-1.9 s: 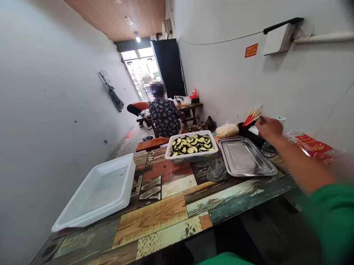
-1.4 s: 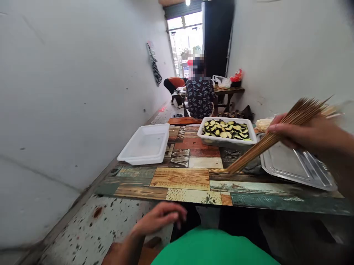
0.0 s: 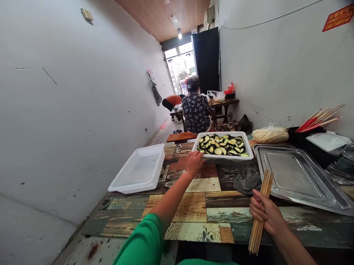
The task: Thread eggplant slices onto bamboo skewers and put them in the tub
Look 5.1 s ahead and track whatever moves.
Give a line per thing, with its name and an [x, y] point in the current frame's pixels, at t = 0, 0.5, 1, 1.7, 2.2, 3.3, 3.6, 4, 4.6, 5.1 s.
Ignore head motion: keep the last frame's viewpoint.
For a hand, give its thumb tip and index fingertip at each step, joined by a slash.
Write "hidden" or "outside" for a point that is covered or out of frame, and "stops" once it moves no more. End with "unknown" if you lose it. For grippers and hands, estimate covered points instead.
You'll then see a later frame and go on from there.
bundle of bamboo skewers: [261, 211] [259, 213] [258, 215] [245, 181] hidden [234, 196] [234, 198] [227, 201] stops
white tub of eggplant slices: [222, 146] [220, 150] [206, 162] [192, 176] [195, 172] [192, 175] stops
left hand: [203, 160]/[203, 155] [204, 165]/[202, 165] [187, 182]/[187, 182] [172, 193]/[172, 183] [195, 169]/[193, 159] [198, 175]/[195, 161] [197, 174]/[195, 161] [199, 175]/[197, 162] [198, 167]/[197, 155] [191, 173]/[198, 156]
right hand: [252, 188]/[260, 206] [249, 188]/[259, 204] [249, 188]/[258, 202] [238, 168]/[237, 170] unknown

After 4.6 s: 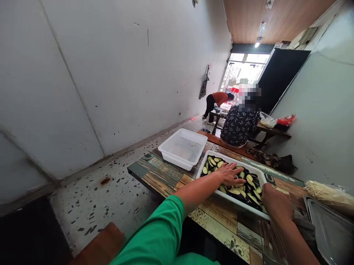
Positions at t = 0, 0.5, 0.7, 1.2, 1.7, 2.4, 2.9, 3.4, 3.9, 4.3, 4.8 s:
single bamboo skewer: hidden hidden hidden hidden hidden hidden hidden hidden hidden [268, 228] [254, 205]
left hand: [245, 180]/[244, 168] [228, 180]/[243, 169] [228, 178]/[243, 174] [232, 175]/[234, 180] [232, 176]/[233, 181] [231, 177]/[231, 181] [257, 205]/[259, 194] [248, 200]/[252, 196] [227, 178]/[227, 173] [229, 177]/[232, 174] [234, 164]/[236, 162]
right hand: [266, 189]/[265, 194] [265, 188]/[263, 193] [265, 188]/[263, 193] [264, 188]/[263, 193] [264, 188]/[263, 192] [263, 188]/[262, 191] [265, 189]/[263, 191] [263, 188]/[262, 191] [261, 187]/[260, 190] [265, 196]/[259, 189] [246, 180]/[241, 181]

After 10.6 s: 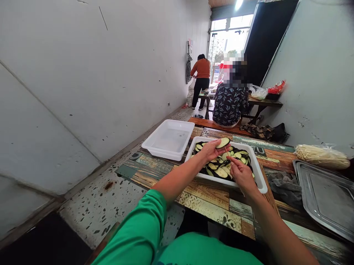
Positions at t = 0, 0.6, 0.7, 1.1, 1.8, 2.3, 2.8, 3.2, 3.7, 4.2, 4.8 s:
single bamboo skewer: [235, 172] [237, 173] [237, 171] [242, 167] [243, 167] [237, 169] stops
long oval eggplant slice: [223, 143] [232, 155] [232, 154] [240, 154] [242, 154] [232, 157] stops
left hand: [221, 141]/[223, 140] [233, 152]/[234, 152] [231, 150]/[233, 150] [221, 162]/[219, 160] [232, 157]/[230, 153] [223, 141]/[224, 138] [220, 139]/[221, 138] [221, 140]/[221, 138] [220, 139]/[221, 137] [222, 140]/[222, 138] [226, 141]/[224, 140]
right hand: [229, 161]/[226, 156] [231, 159]/[228, 163] [232, 158]/[230, 163] [239, 157]/[237, 160] [240, 158]/[238, 160] [234, 162]/[232, 163] stops

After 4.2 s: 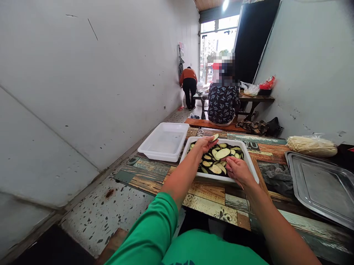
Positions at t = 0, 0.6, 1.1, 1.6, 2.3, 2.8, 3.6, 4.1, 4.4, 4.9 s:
single bamboo skewer: [229, 165] [230, 164] [230, 164] [231, 163] [229, 159] [227, 156] [236, 155] [234, 154] [228, 157] [225, 159]
long oval eggplant slice: [222, 154] [224, 154] [225, 153] [226, 153] [223, 149] [223, 149] [235, 145] [232, 145] [224, 148] [220, 153]
oval eggplant slice: [214, 138] [218, 139] [220, 140] [223, 144] [220, 142] [219, 138] [234, 139] [230, 139] [221, 142] [216, 148]
left hand: [215, 138]/[214, 136] [218, 139]/[216, 138] [220, 140]/[218, 139] [224, 144]/[221, 142] [226, 143]/[223, 142] [225, 145]/[223, 144] [217, 143]/[216, 141] [220, 160]/[218, 153] [210, 139]/[210, 138] [204, 135]/[206, 134]
right hand: [223, 158]/[222, 160] [224, 158]/[222, 160] [224, 158]/[225, 160] [225, 157]/[224, 160] [225, 155]/[224, 157] [228, 156]/[224, 157] [233, 152]/[232, 155] [232, 152]/[231, 155] [227, 154]/[226, 158] [224, 160]/[223, 163]

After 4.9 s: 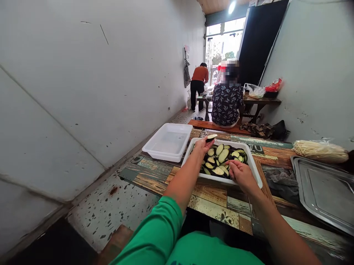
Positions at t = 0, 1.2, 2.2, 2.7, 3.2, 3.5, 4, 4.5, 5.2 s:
small eggplant slice: [211, 137] [218, 141] [211, 136] [210, 135] [210, 134] [210, 134] [210, 135] [210, 135] [214, 138]
left hand: [208, 137]/[209, 135] [225, 149]/[220, 139] [212, 135]/[210, 134] [212, 132]/[208, 133] [211, 133]/[207, 134] [211, 133]/[207, 133] [211, 132]/[207, 133] [211, 133]/[207, 133] [215, 135]/[212, 136]

